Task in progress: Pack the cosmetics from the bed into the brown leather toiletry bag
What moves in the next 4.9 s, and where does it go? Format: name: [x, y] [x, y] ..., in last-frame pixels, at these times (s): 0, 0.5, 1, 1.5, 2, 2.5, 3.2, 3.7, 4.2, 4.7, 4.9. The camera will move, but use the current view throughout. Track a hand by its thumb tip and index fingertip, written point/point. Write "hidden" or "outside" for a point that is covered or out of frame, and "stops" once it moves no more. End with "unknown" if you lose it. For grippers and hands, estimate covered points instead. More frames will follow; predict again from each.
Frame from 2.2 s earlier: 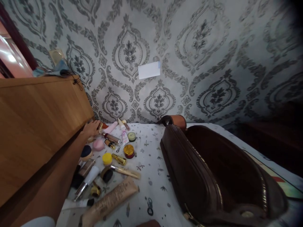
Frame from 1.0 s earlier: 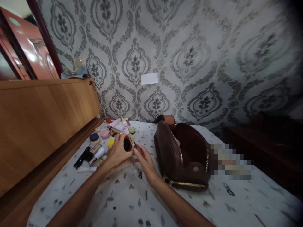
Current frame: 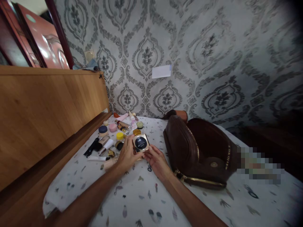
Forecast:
square gold compact with round black center: [141, 143] [140, 144] [141, 144] [141, 144] [141, 144] [142, 144] [142, 144] [144, 144] [145, 147] [143, 151] [141, 152]
left hand: [140, 153]/[135, 136] [141, 153]/[135, 135] [142, 153]/[135, 136] [142, 153]/[135, 136] [142, 153]/[135, 135] [141, 153]/[136, 135] [141, 152]/[135, 134] [140, 151]/[136, 134] [138, 152]/[136, 135] [143, 155]/[142, 146] [143, 156]/[140, 141]
right hand: [148, 147]/[147, 146] [148, 147]/[147, 146] [149, 147]/[147, 146] [149, 147]/[147, 146] [150, 146]/[147, 145] [149, 147]/[148, 147] [150, 147]/[148, 147] [154, 143]/[148, 145] [153, 143]/[147, 147] [150, 145]/[146, 142] [148, 149]/[146, 142]

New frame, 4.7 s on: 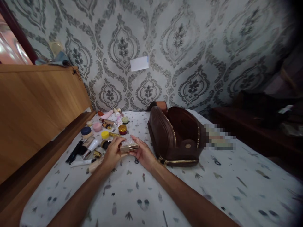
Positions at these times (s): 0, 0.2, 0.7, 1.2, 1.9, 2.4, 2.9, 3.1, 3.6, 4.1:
square gold compact with round black center: [129, 146] [126, 147] [128, 141] [128, 141] [129, 140] [130, 139] [129, 143] [131, 141] [129, 139] [131, 142]
left hand: [129, 150]/[127, 141] [129, 150]/[124, 136] [118, 136]/[120, 134] [121, 139]/[121, 135] [122, 140]/[123, 135] [124, 144]/[124, 136] [122, 145]/[124, 139] [122, 141]/[120, 135] [122, 138]/[122, 136] [124, 141]/[124, 136]
right hand: [134, 138]/[131, 136] [132, 142]/[130, 136] [135, 142]/[138, 131] [135, 140]/[136, 134] [136, 139]/[135, 135] [137, 138]/[136, 133] [135, 140]/[133, 135] [137, 139]/[135, 133] [132, 141]/[133, 132] [130, 152]/[133, 131]

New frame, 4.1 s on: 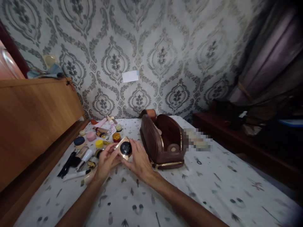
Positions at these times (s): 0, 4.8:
left hand: [118, 148]/[118, 144] [135, 166]/[134, 163]

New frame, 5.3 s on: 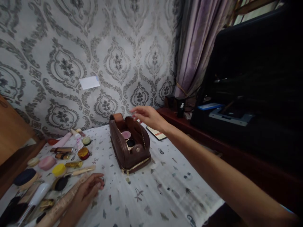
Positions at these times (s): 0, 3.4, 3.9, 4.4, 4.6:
left hand: [101, 182]/[103, 177] [83, 171]/[92, 168] [78, 151]/[76, 147] [81, 149]/[80, 144] [81, 146]/[78, 143]
right hand: [134, 117]/[128, 115] [77, 199]/[68, 211] [83, 204]/[72, 213] stops

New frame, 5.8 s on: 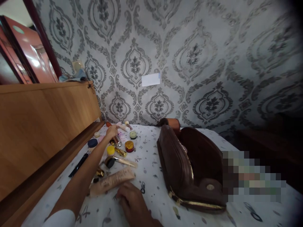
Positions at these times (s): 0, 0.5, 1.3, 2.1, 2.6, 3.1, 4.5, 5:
left hand: [120, 129]/[118, 127] [114, 132]/[113, 131] [112, 152]/[114, 147] [115, 153]/[119, 152] [117, 153]/[118, 152] [94, 148]/[97, 144] [80, 153]/[83, 150] [92, 156]/[91, 156]

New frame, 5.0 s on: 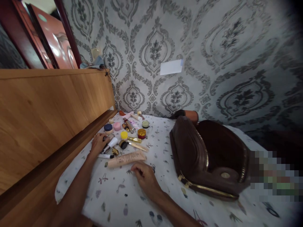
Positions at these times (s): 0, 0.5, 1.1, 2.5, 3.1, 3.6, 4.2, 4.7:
red jar with gold lid: [142, 134] [142, 134] [142, 134] [144, 132] [144, 130] [151, 143] [156, 160] [251, 135]
left hand: [109, 138]/[107, 138] [110, 140]/[107, 138] [108, 137]/[107, 137] [146, 136]/[147, 131] [146, 127]/[146, 125] [151, 145]/[151, 132] [154, 160]/[154, 142] [157, 171]/[159, 166]
right hand: [137, 171]/[131, 173] [137, 170]/[131, 173] [136, 171]/[128, 169] [136, 170]/[130, 171] [136, 170]/[130, 171] [159, 150]/[147, 150] [169, 171]/[157, 148] [244, 139]/[236, 122]

